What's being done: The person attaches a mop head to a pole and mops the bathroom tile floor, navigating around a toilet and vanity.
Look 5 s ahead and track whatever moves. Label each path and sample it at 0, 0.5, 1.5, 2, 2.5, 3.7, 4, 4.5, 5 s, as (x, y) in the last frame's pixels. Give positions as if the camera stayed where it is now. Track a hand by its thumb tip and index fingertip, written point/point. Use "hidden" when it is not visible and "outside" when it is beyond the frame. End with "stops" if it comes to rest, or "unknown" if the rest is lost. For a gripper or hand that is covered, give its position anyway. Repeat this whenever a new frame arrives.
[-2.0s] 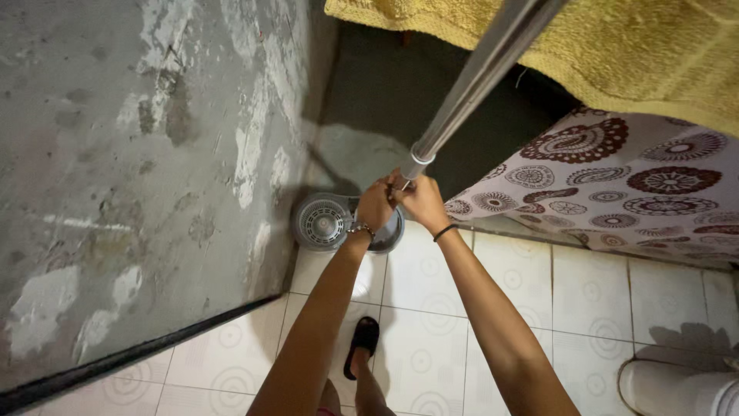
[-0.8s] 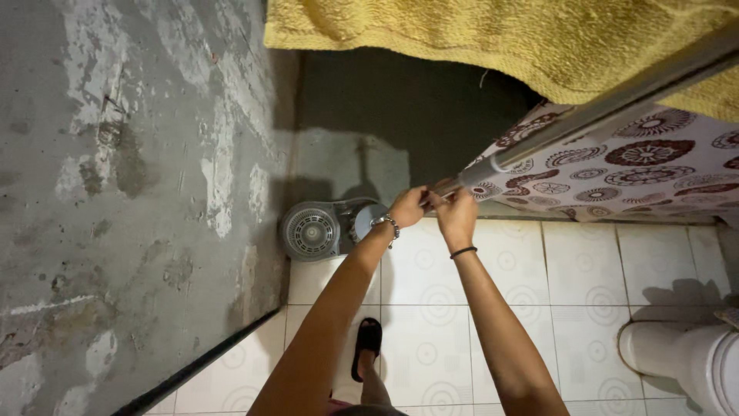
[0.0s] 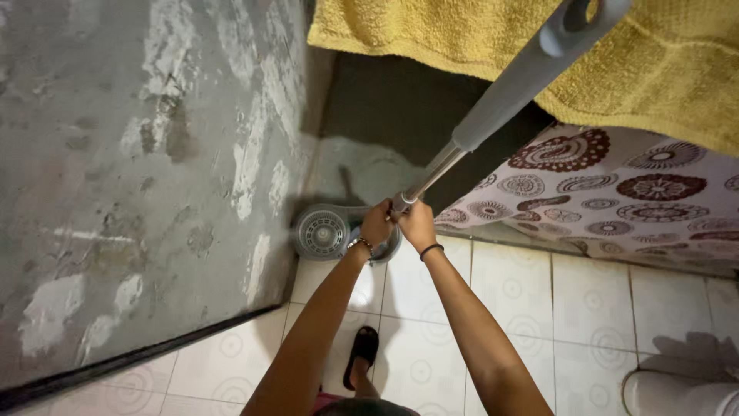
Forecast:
gray spin mop with metal pole: (404, 201) (422, 172) (450, 252) (428, 227) (418, 205) (413, 197) (416, 184) (415, 193) (419, 181)
left hand: (395, 212)/(395, 206) (414, 192)/(410, 184) (451, 260)/(447, 250) (416, 243)/(418, 225) (416, 232)/(418, 198) (408, 217)/(412, 187) (413, 202)/(413, 170) (408, 210)/(410, 182) (414, 196)/(415, 166)
right hand: (393, 213)/(397, 203) (417, 187)/(422, 163) (436, 264)/(451, 254) (410, 240)/(417, 234) (410, 211)/(418, 201) (406, 200)/(411, 190) (410, 185)/(416, 170) (409, 192)/(413, 181) (411, 181)/(417, 167)

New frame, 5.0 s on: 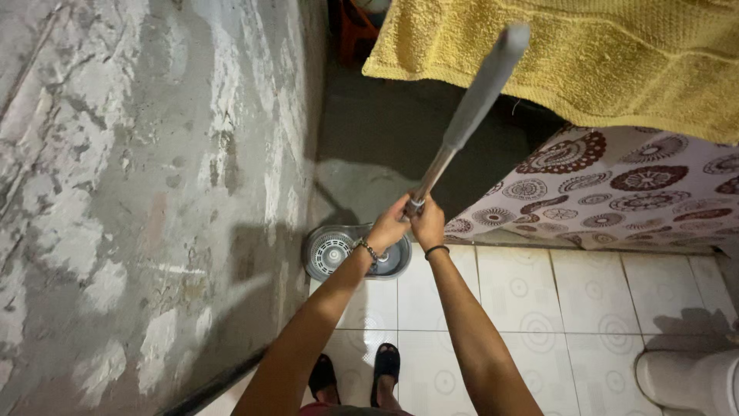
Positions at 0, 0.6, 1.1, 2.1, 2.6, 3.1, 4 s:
gray spin mop with metal pole: (416, 205) (402, 199) (346, 181) (333, 178) (343, 183) (347, 155) (338, 176)
left hand: (412, 219)/(410, 191) (394, 212)/(400, 177) (351, 216)/(341, 192) (333, 210)/(325, 195) (343, 212)/(335, 199) (351, 181)/(345, 165) (341, 195)/(339, 186)
right hand: (409, 206)/(414, 192) (394, 208)/(403, 185) (333, 198)/(343, 170) (321, 196)/(330, 171) (331, 200)/(341, 178) (329, 166)/(339, 164) (323, 186)/(325, 176)

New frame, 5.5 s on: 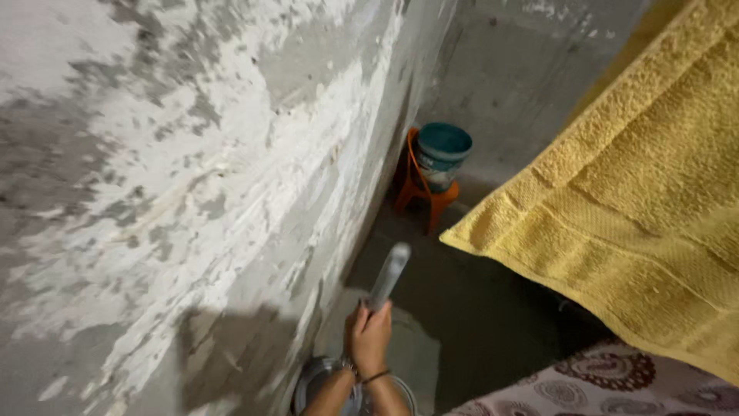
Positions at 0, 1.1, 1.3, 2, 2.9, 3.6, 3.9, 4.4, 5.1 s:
gray spin mop with metal pole: (375, 305) (419, 234) (387, 292) (397, 260) (382, 275) (385, 285) (385, 284) (374, 326) (375, 326)
left hand: (367, 309)/(377, 310) (414, 256)/(411, 249) (388, 302)/(386, 294) (401, 279)/(398, 268) (405, 261)/(403, 254) (391, 301)/(389, 294) (387, 294)/(384, 289) (387, 326)/(383, 316) (390, 328)/(386, 316)
right hand: (364, 308)/(374, 301) (402, 241)/(415, 238) (376, 283)/(389, 276) (385, 254)/(396, 255) (368, 282)/(381, 277) (374, 285)/(384, 286) (373, 285)/(384, 282) (396, 287)/(409, 286) (366, 323)/(379, 314)

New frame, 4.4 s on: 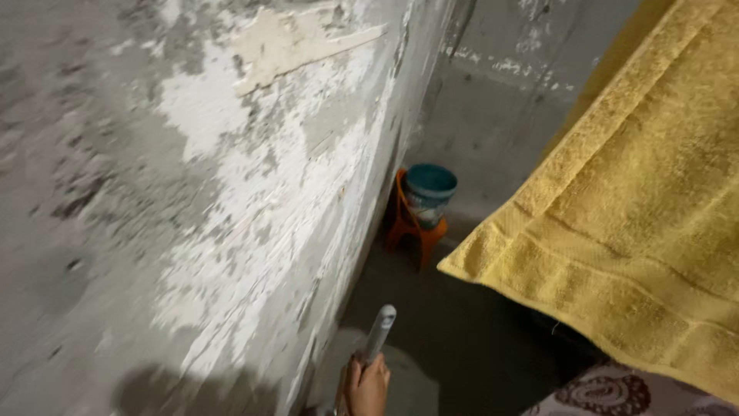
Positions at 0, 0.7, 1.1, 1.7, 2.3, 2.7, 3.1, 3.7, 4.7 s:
gray spin mop with metal pole: (369, 356) (371, 357) (380, 300) (379, 337) (417, 296) (430, 303) (436, 305) (464, 313) outside
left hand: (382, 356)/(377, 348) (386, 358)/(381, 347) (390, 319)/(382, 301) (362, 340)/(358, 326) (402, 331)/(398, 290) (408, 322)/(414, 286) (425, 330)/(420, 285) (478, 318)/(473, 298) outside
right hand: (387, 314)/(400, 312) (362, 355)/(374, 345) (365, 302)/(376, 296) (372, 339)/(380, 328) (411, 286)/(417, 272) (449, 309)/(423, 299) (417, 341)/(415, 328) (459, 326)/(469, 304) outside

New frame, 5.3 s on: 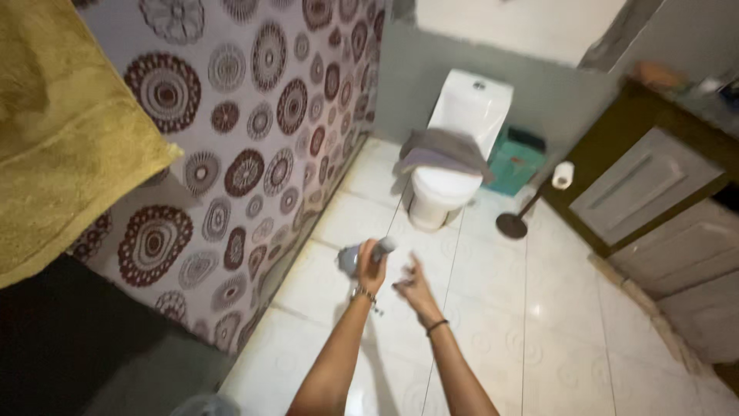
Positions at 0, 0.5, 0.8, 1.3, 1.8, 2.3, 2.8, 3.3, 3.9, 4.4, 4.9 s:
gray spin mop with metal pole: (369, 257) (373, 260) (375, 281) (401, 314) (378, 287) (375, 280) (369, 278) (378, 244) (392, 195) (387, 183) (386, 145)
left hand: (388, 251)/(387, 240) (393, 263)/(391, 249) (383, 272)/(382, 267) (411, 292)/(403, 285) (383, 324)/(374, 286) (387, 316)/(388, 296) (394, 314)/(394, 292) (396, 284)/(395, 270) (403, 231)/(401, 225) (391, 225)/(387, 206) (389, 185)/(391, 177)
right hand: (393, 286)/(411, 252) (372, 246)/(379, 244) (365, 281)/(375, 281) (391, 340)/(402, 331) (381, 330)/(375, 314) (370, 314)/(379, 308) (375, 310)/(377, 302) (374, 267)/(374, 261) (388, 205)/(390, 199) (382, 183)/(383, 174) (377, 156)/(377, 151)

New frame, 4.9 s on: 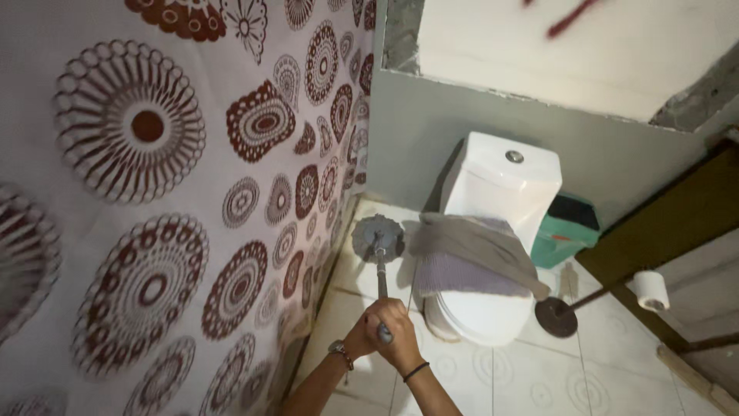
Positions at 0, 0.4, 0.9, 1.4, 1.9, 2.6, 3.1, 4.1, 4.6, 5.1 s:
gray spin mop with metal pole: (381, 277) (387, 253) (376, 281) (389, 258) (396, 320) outside outside outside outside outside
left hand: (393, 331)/(395, 315) (399, 303)/(402, 291) (396, 339)/(396, 316) (396, 306)/(399, 298) (424, 370)/(421, 352) outside outside outside outside outside
right hand: (371, 320)/(371, 314) (378, 289)/(381, 280) (364, 317)/(360, 308) (376, 302)/(381, 291) (401, 374)/(402, 355) outside outside outside outside outside

